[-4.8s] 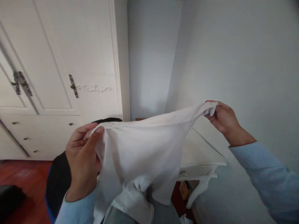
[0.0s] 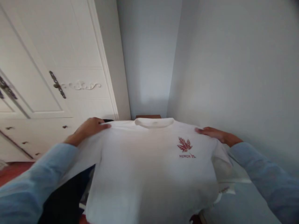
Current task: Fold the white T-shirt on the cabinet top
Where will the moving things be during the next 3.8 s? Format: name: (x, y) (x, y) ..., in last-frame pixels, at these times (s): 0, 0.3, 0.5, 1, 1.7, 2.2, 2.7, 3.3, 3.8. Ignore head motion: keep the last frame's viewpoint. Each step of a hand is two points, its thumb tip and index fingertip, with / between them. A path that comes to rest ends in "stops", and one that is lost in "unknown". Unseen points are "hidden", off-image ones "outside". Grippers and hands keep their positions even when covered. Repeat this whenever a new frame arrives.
white T-shirt with red leaf logo: (152, 177) (152, 176) (153, 171) (158, 175) (159, 178) (154, 177) (155, 167) (156, 168) (158, 169)
left hand: (110, 126)/(104, 129) (119, 135)/(114, 138) (119, 126)/(113, 130) (144, 141)/(144, 135) (145, 145)/(144, 137) (140, 143)/(140, 135) (139, 131)/(139, 126) (151, 141)/(148, 134) (152, 143)/(148, 136)
right hand: (195, 130)/(199, 139) (189, 137)/(196, 141) (190, 128)/(195, 131) (176, 130)/(175, 130) (178, 143)/(177, 136) (190, 141)/(188, 141) (185, 130)/(184, 132) (164, 139)/(163, 134) (155, 136)/(154, 130)

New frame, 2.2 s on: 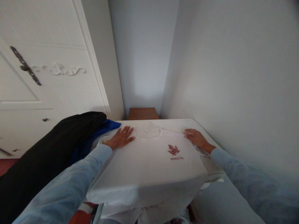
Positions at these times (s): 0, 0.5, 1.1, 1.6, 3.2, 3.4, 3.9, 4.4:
white T-shirt with red leaf logo: (147, 171) (148, 162) (150, 162) (152, 164) (151, 164) (150, 165) (152, 161) (152, 162)
left hand: (133, 138)/(133, 129) (132, 125)/(132, 119) (145, 135)/(141, 128) (146, 138)/(142, 130) (93, 136)/(97, 133) (103, 133)/(107, 130) (138, 145)/(135, 136) (138, 146)/(135, 136)
right hand: (185, 135)/(183, 135) (180, 124)/(178, 125) (159, 133)/(158, 128) (149, 130)/(148, 124) (195, 135)/(193, 134) (200, 134)/(198, 134) (203, 120)/(202, 120) (180, 130)/(178, 126)

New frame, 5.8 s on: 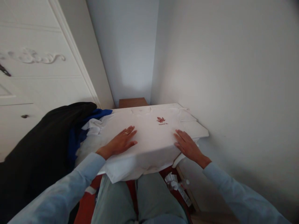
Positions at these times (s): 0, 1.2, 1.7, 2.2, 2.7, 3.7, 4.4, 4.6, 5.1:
white T-shirt with red leaf logo: (147, 140) (143, 143) stops
left hand: (134, 141)/(136, 132) (96, 126)/(88, 126) (107, 126)/(112, 121) (111, 138)/(110, 130) (110, 140)/(112, 138) stops
right hand: (176, 144)/(173, 135) (132, 131)/(127, 127) (113, 124)/(109, 120) (113, 131)/(116, 120) (126, 117)/(125, 115) (108, 122)/(106, 119) (126, 121)/(124, 118) (127, 115)/(126, 113) (126, 120)/(124, 118)

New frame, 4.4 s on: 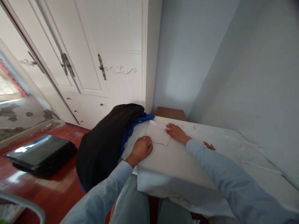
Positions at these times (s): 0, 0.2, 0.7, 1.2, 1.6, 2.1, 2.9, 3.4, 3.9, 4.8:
left hand: (151, 144)/(153, 143) (151, 144)/(153, 143) (151, 145)/(153, 144) (151, 145)/(153, 144) (152, 145)/(153, 144) (151, 144)/(153, 142) (160, 142)/(162, 138) (230, 157)/(223, 147) (231, 159)/(226, 148) (212, 142)/(214, 139)
right hand: (166, 131)/(165, 127) (169, 125)/(168, 122) (167, 129)/(165, 126) (148, 126)/(148, 123) (148, 125)/(148, 121) (159, 130)/(159, 125) (252, 150)/(254, 147) (260, 157)/(262, 156) (260, 146)/(267, 140) (232, 161)/(221, 154)

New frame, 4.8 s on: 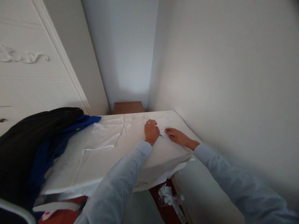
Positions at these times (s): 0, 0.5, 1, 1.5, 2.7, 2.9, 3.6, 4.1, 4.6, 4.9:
left hand: (155, 127)/(157, 124) (168, 133)/(165, 135) (168, 133)/(165, 134) (166, 134)/(165, 133) (161, 129)/(161, 126) (162, 130)/(160, 127) (155, 127)/(156, 123) (120, 138)/(115, 129) (119, 138)/(113, 129) (119, 135)/(114, 126)
right hand: (170, 136)/(164, 133) (163, 122)/(160, 118) (159, 123)/(160, 118) (162, 123)/(163, 117) (171, 141)/(166, 136) (169, 136)/(165, 131) (166, 132)/(165, 126) (166, 132)/(165, 126) (139, 129)/(141, 123) (140, 124)/(142, 119)

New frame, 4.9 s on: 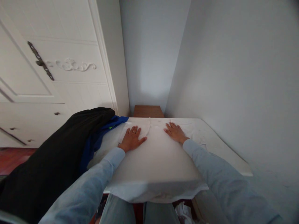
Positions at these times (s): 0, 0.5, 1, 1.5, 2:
white T-shirt with red leaf logo: (157, 159) (156, 153) (157, 153) (163, 156) (162, 162)
left hand: (146, 138)/(140, 129) (146, 132)/(141, 125) (142, 155)/(141, 142) (138, 163)/(139, 151) (110, 193)/(105, 185)
right hand: (165, 129)/(166, 124) (163, 125)/(165, 120) (158, 152)/(156, 139) (200, 170)/(195, 156) (219, 195)/(219, 188)

